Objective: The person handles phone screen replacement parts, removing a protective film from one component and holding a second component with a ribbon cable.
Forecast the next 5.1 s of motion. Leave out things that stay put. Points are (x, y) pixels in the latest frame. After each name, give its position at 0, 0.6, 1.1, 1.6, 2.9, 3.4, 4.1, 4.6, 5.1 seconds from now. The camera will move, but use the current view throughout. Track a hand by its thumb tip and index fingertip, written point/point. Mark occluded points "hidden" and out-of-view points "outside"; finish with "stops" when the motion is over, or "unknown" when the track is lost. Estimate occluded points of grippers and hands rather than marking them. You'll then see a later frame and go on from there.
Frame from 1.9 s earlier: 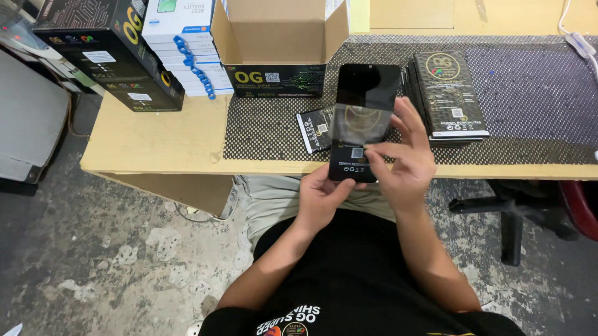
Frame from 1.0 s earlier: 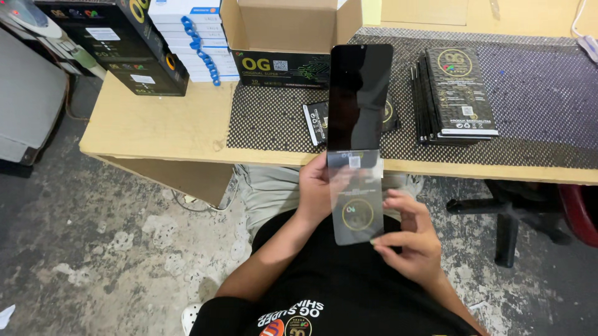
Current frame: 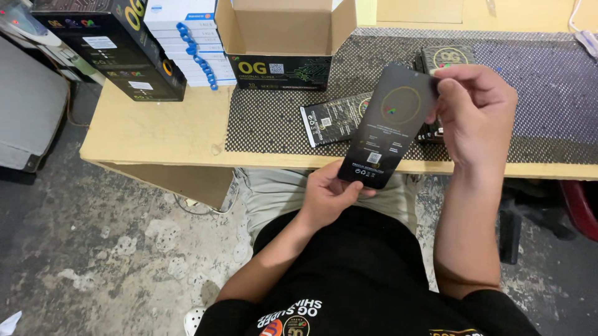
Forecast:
black phone screen with silver back: (387, 127) (380, 115) (368, 117) (396, 163) (387, 173) (389, 179) (397, 181) (392, 173) (385, 172)
clear printed protective film: (387, 127) (369, 139) (375, 209) (414, 210) (399, 224) (400, 231) (391, 233) (398, 218) (385, 172)
left hand: (363, 184)/(364, 169) (366, 180)/(360, 164) (361, 176)/(353, 163) (346, 203)/(358, 179) (328, 203)/(319, 159) (328, 209)/(320, 165) (325, 193)/(320, 155) (328, 193)/(319, 152) (334, 191)/(333, 156)
right hand: (442, 81)/(440, 76) (370, 165)/(381, 169) (414, 259)/(419, 256) (496, 203)/(489, 202) (463, 218)/(454, 216) (466, 227)/(456, 225) (476, 242)/(461, 236) (471, 225)/(464, 222) (464, 190)/(461, 184)

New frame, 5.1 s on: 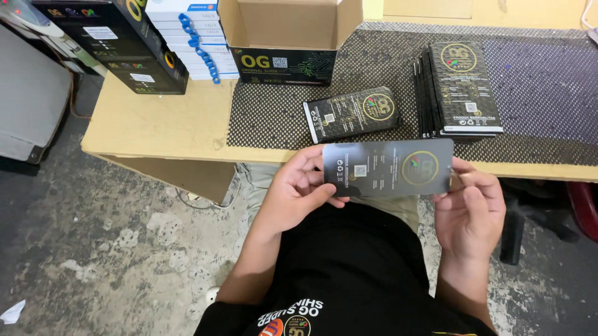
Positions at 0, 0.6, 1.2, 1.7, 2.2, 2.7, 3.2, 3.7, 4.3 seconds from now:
black phone screen with silver back: (388, 168) (387, 176) (391, 182) (399, 181) (405, 176) (400, 174) (396, 173) (390, 173) (388, 168)
clear printed protective film: (388, 168) (387, 176) (391, 183) (400, 177) (406, 167) (403, 153) (401, 144) (394, 138) (396, 133)
left hand: (335, 187)/(335, 151) (323, 181)/(330, 159) (327, 186)/(335, 169) (346, 211)/(344, 167) (353, 202)/(349, 165) (350, 200)/(346, 159) (346, 196)/(341, 152) (338, 197)/(330, 149) (336, 189)/(329, 142)
right hand: (469, 188)/(466, 182) (452, 192)/(453, 188) (452, 207)/(450, 204) (471, 182)/(472, 180) (481, 168)/(483, 168) (480, 160)/(483, 159) (486, 147)/(489, 148) (485, 136)/(487, 137) (493, 130)/(492, 134)

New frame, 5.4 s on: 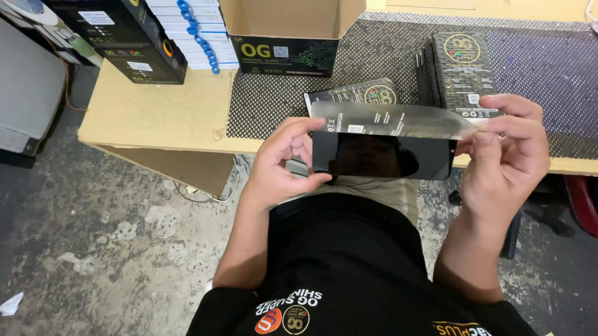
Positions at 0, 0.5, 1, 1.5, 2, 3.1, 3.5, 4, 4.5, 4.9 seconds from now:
black phone screen with silver back: (383, 154) (382, 140) (390, 137) (402, 132) (396, 134) (397, 139) (395, 141) (389, 124) (392, 123) (402, 130)
clear printed protective film: (391, 120) (385, 140) (391, 136) (402, 132) (396, 134) (407, 152) (415, 144) (389, 124) (392, 123) (402, 130)
left hand: (332, 177)/(324, 124) (331, 175)/(318, 121) (330, 151)/(332, 145) (353, 168)/(348, 146) (362, 181)/(358, 154) (364, 180)/(361, 153) (363, 182)/(362, 153) (358, 171)/(351, 142) (361, 176)/(351, 146) (354, 178)/(347, 151)
right hand: (488, 123)/(486, 126) (464, 145)/(462, 143) (457, 122)/(459, 119) (465, 100)/(468, 97) (449, 95)/(453, 89) (468, 146)/(499, 152) (485, 114)/(517, 116) (399, 195)/(390, 165) (393, 181)/(383, 144) (479, 113)/(485, 76)

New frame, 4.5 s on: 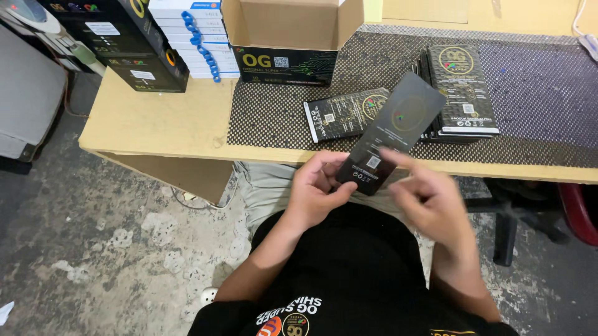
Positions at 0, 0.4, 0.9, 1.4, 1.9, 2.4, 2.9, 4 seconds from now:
black phone screen with silver back: (391, 133) (400, 140) (381, 123) (384, 121) (381, 118) (381, 114) (358, 80) (354, 104)
clear printed protective film: (391, 133) (400, 140) (381, 123) (384, 121) (381, 118) (381, 114) hidden hidden
left hand: (360, 185)/(351, 156) (354, 188)/(347, 161) (353, 181)/(340, 151) (357, 182)/(343, 152) (357, 180)/(342, 152) (370, 169)/(346, 117) (356, 121)/(361, 97) (347, 142)/(361, 104)
right hand: (392, 191)/(382, 154) (475, 126)/(480, 90) (388, 179)/(381, 154) (371, 171)/(371, 149) (386, 147)/(373, 157) (386, 144)/(368, 148) (357, 151)/(365, 125) (352, 169)/(363, 189)

